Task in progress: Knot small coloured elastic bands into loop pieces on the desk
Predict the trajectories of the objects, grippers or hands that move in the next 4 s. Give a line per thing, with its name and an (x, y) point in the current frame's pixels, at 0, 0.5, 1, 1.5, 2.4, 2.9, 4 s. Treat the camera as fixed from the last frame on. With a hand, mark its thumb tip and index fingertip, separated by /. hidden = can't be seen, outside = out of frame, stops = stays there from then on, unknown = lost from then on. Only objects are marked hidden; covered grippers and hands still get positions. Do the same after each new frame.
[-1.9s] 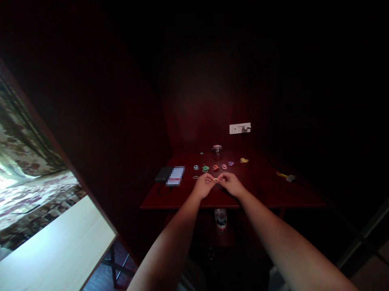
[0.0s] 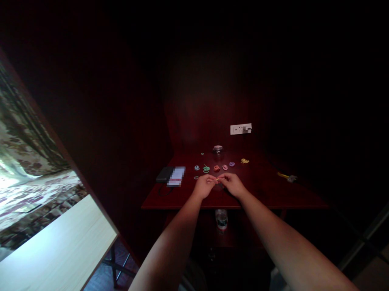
left hand: (217, 181)/(217, 180) (217, 180)/(217, 181) (218, 182)/(217, 182) (217, 181)/(217, 181) (219, 182)/(217, 182) (219, 182)/(218, 181) (206, 180)/(208, 182)

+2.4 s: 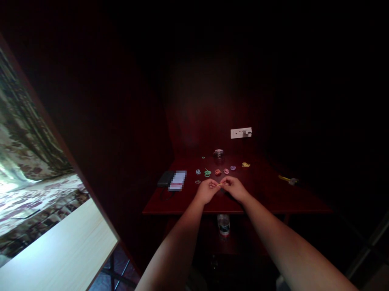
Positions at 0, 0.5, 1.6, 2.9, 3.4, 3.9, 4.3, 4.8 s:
yellow elastic band: (221, 184) (221, 184) (221, 185) hidden (219, 191) stops
left hand: (221, 187)/(219, 186) (221, 187)/(220, 185) (208, 185)/(210, 186) (214, 189)/(216, 189) (216, 191)/(219, 194) (214, 191)/(216, 194) (177, 187)/(176, 188) (176, 183)/(173, 181)

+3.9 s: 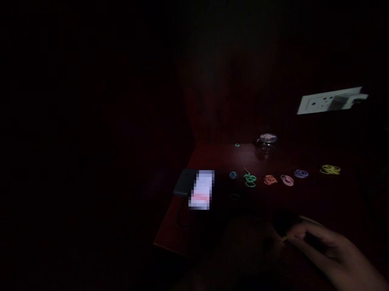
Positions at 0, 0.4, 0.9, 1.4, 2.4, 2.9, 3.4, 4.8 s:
left hand: (283, 244)/(284, 245) (202, 209)/(200, 210) (199, 202)/(195, 196) (280, 236)/(280, 229) (283, 245)/(277, 243) (285, 244)/(277, 244) (285, 243)/(275, 240) (292, 249)/(281, 239)
right hand: (291, 238)/(292, 240) (294, 238)/(293, 241) (293, 236)/(293, 241) (294, 236)/(293, 240) (294, 238)/(292, 240) (295, 242)/(300, 245) (293, 246)/(291, 241) (294, 246)/(294, 243)

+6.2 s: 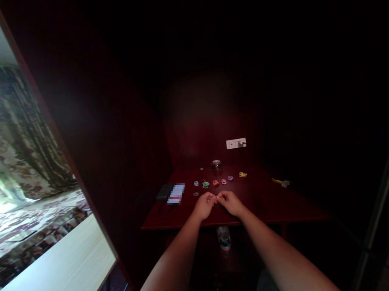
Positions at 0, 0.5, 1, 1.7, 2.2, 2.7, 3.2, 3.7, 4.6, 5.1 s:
right hand: (216, 198)/(217, 202) (216, 199)/(218, 200) (218, 197)/(220, 198) (221, 195)/(223, 197) (221, 197)/(222, 198) (223, 196)/(222, 195) (222, 197)/(221, 196) (219, 198)/(217, 198) stops

